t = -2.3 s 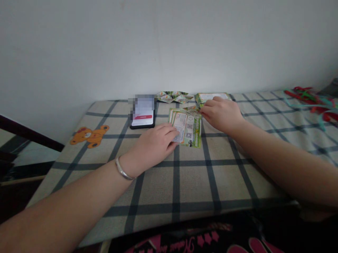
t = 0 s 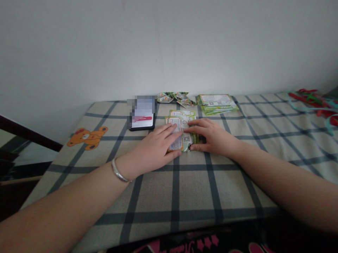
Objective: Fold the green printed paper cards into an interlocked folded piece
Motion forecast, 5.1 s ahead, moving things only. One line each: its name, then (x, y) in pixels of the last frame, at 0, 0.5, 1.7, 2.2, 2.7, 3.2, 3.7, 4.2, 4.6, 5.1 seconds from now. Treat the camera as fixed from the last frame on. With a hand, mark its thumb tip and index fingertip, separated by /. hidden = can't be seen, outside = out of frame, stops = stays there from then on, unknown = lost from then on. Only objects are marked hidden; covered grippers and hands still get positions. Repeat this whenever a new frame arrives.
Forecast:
green printed paper card: (186, 136) (188, 139) (189, 151) (189, 149) (188, 145) stops
left hand: (182, 152)/(181, 132) (182, 149)/(181, 133) (176, 146)/(177, 130) (178, 141)/(180, 133) (180, 148)/(180, 131) (179, 147)/(180, 132) (178, 147)/(177, 133) stops
right hand: (190, 148)/(185, 132) (191, 156)/(185, 144) (202, 169)/(199, 172) (196, 154)/(197, 155) (193, 142)/(197, 143) (193, 139)/(197, 136) (193, 141)/(197, 131) (193, 141)/(196, 132) (193, 141)/(195, 136) (192, 141)/(195, 137)

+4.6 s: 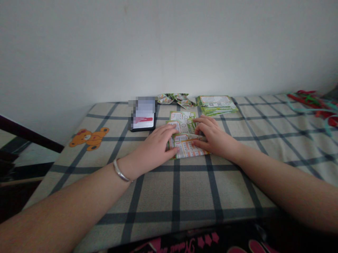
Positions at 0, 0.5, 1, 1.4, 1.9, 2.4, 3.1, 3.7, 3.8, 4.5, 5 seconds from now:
green printed paper card: (190, 145) (190, 146) (189, 146) (188, 144) stops
left hand: (178, 148)/(179, 133) (177, 148)/(180, 137) (175, 140)/(179, 133) (174, 137)/(176, 133) (176, 139)/(179, 131) (174, 135)/(173, 129) (175, 134)/(171, 132) (174, 135)/(171, 133) (173, 135)/(172, 133) (173, 139)/(171, 137) (172, 139)/(171, 136)
right hand: (193, 141)/(196, 136) (193, 142)/(195, 138) (193, 138)/(196, 140) (195, 139)/(195, 132) (196, 136)/(200, 131) (197, 134)/(198, 129) (197, 132)/(198, 128) (197, 132)/(199, 130) (197, 132)/(199, 130) (196, 136)/(197, 136) (195, 137)/(195, 135)

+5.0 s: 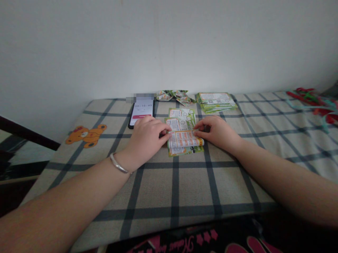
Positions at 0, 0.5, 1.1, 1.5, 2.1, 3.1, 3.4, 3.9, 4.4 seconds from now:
left hand: (171, 135)/(169, 132) (171, 135)/(171, 133) (168, 137)/(172, 138) (173, 139)/(172, 140) (177, 143)/(171, 139) (182, 149)/(170, 137) (178, 151)/(171, 137) (170, 152)/(173, 137) (171, 151)/(174, 138)
right hand: (194, 133)/(194, 131) (193, 135)/(188, 137) (200, 133)/(187, 138) (189, 136)/(191, 141) (187, 144)/(189, 138) (185, 150)/(189, 137) (190, 150)/(188, 137) (195, 152)/(189, 137) (197, 151)/(190, 138)

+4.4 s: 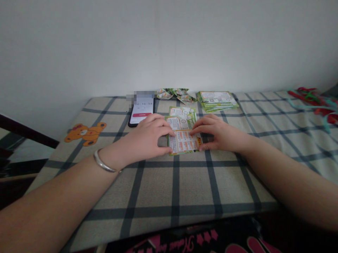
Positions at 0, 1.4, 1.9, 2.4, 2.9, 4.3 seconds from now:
green printed paper card: (185, 141) (184, 135) stops
left hand: (172, 149)/(174, 137) (180, 145)/(180, 145) (176, 144)/(180, 145) (169, 143)/(176, 147) (161, 142)/(172, 149) (176, 145)/(175, 143)
right hand: (198, 150)/(190, 136) (193, 146)/(185, 145) (198, 145)/(190, 147) (204, 144)/(196, 147) (208, 142)/(201, 146) (199, 138)/(201, 140)

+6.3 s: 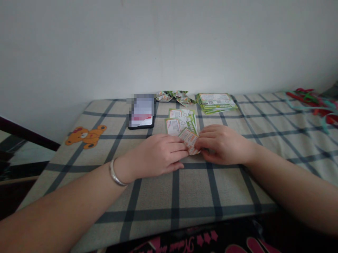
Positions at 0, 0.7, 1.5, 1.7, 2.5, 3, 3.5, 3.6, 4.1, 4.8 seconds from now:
left hand: (183, 165)/(190, 155) (179, 159)/(188, 156) (176, 150)/(183, 149) (174, 147)/(181, 146) (173, 146)/(181, 146) (174, 146)/(182, 141) (176, 142)/(183, 137) (176, 142)/(183, 136) (180, 142)/(184, 137) (177, 140)/(176, 143)
right hand: (201, 151)/(199, 153) (203, 152)/(200, 154) (191, 140)/(190, 140) (189, 140)/(187, 139) (192, 144)/(185, 143) (191, 142)/(183, 136) (192, 144)/(186, 139) (192, 144)/(187, 140) (191, 140)/(192, 142) (189, 141)/(188, 135)

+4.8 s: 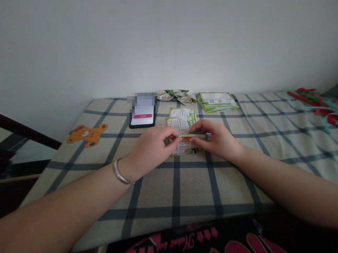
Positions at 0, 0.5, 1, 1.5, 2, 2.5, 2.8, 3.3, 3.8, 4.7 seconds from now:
left hand: (179, 139)/(178, 141) (177, 135)/(176, 138) (176, 134)/(178, 129) (176, 134)/(178, 132) (175, 136)/(176, 136) (176, 138)/(177, 137) (176, 138)/(177, 138) (176, 138)/(176, 138) (175, 141)/(178, 143) (168, 149)/(177, 147)
right hand: (190, 140)/(190, 134) (192, 136)/(193, 131) (191, 135)/(195, 130) (190, 137)/(193, 132) (190, 139)/(191, 136) (188, 139)/(189, 136) (188, 140)/(188, 136) (188, 140)/(189, 137) (189, 139)/(190, 138) (190, 150)/(186, 149)

